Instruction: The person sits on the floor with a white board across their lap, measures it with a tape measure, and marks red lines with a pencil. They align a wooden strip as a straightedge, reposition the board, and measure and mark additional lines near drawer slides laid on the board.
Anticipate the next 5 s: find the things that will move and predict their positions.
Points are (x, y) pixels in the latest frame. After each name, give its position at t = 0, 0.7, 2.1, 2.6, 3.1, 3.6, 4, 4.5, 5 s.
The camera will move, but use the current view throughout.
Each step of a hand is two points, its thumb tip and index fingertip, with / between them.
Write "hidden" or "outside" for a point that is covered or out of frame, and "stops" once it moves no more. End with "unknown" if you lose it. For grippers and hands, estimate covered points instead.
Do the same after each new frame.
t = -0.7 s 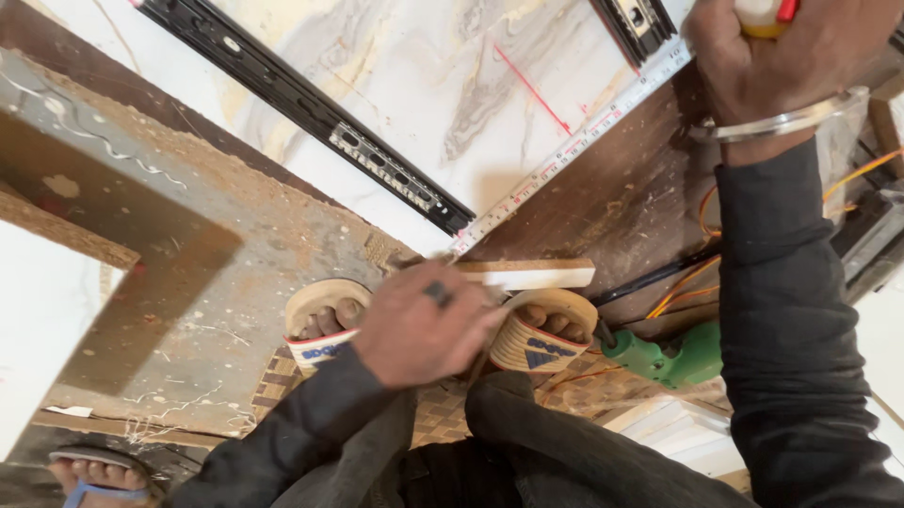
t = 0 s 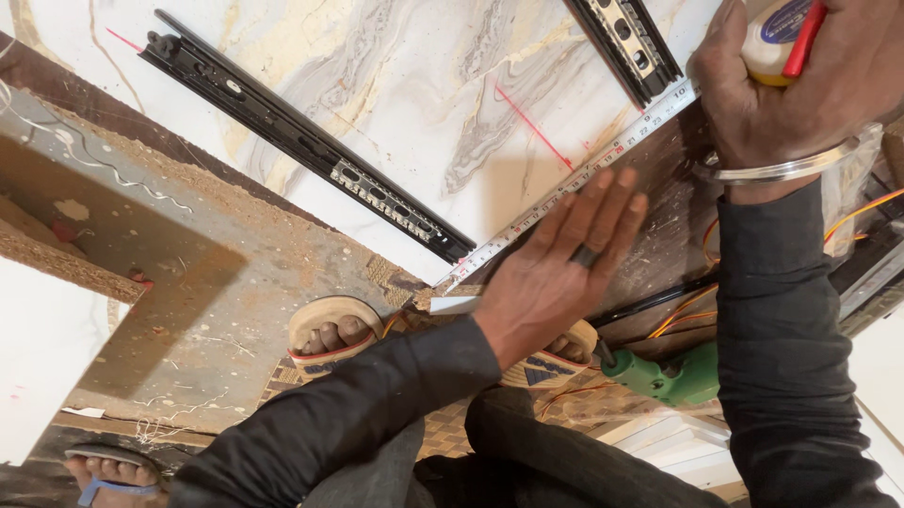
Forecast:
white and yellow tape measure: (780, 38) (777, 35) (788, 31) (798, 23) (785, 35) stops
red pencil: (805, 40) (798, 46) outside outside (699, 153) (631, 151) stops
left hand: (598, 255)/(637, 195) (559, 276)/(584, 250) (661, 192)/(695, 121) (659, 188)/(687, 130) (672, 208)/(699, 137) (623, 164)/(659, 184) (621, 163)/(656, 194) (621, 172)/(664, 187) (641, 214)/(652, 185)
right hand: (752, 39)/outside (758, 35)/outside (750, 19)/outside (800, 4)/outside (683, 146)/(677, 123) (622, 156)/(611, 131) (624, 154)/(616, 137) (621, 156)/(615, 136) (619, 154)/(610, 131)

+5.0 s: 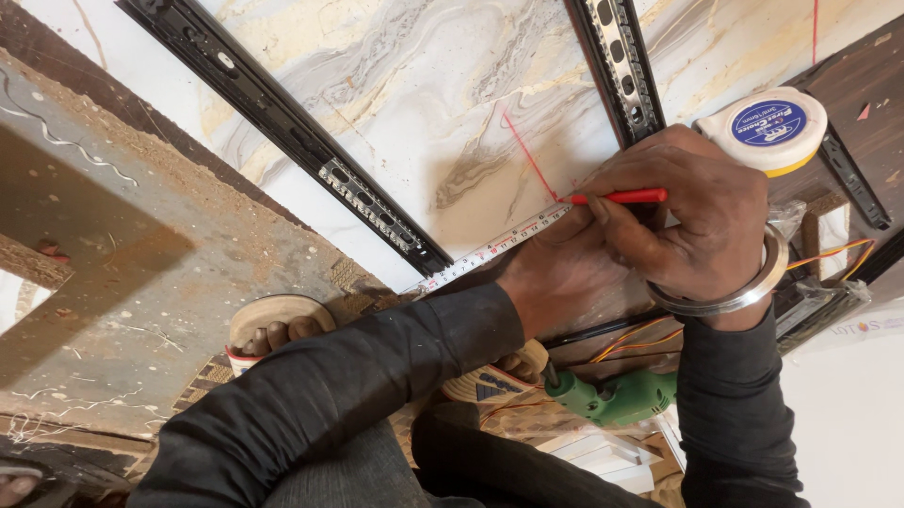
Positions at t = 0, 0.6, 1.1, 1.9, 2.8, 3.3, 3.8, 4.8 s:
white and yellow tape measure: (767, 131) (767, 131) (767, 131) (767, 131) (767, 131) (767, 131) (767, 131) (725, 121)
red pencil: (613, 198) (615, 193) (613, 199) (612, 198) (614, 202) (613, 200) (614, 199) (769, 108)
left hand: (597, 249)/(612, 224) (610, 259)/(629, 230) (605, 265)/(630, 233) (616, 256)/(630, 221) (604, 272)/(626, 236) (605, 274)/(617, 244) (604, 273)/(620, 239) (612, 268)/(644, 205)
right hand: (601, 199)/(597, 177) (598, 190)/(597, 173) (592, 204)/(596, 180) (594, 201)/(596, 178) (597, 204)/(595, 178) (591, 205)/(593, 179) (594, 203)/(594, 178) (773, 122)/(760, 95)

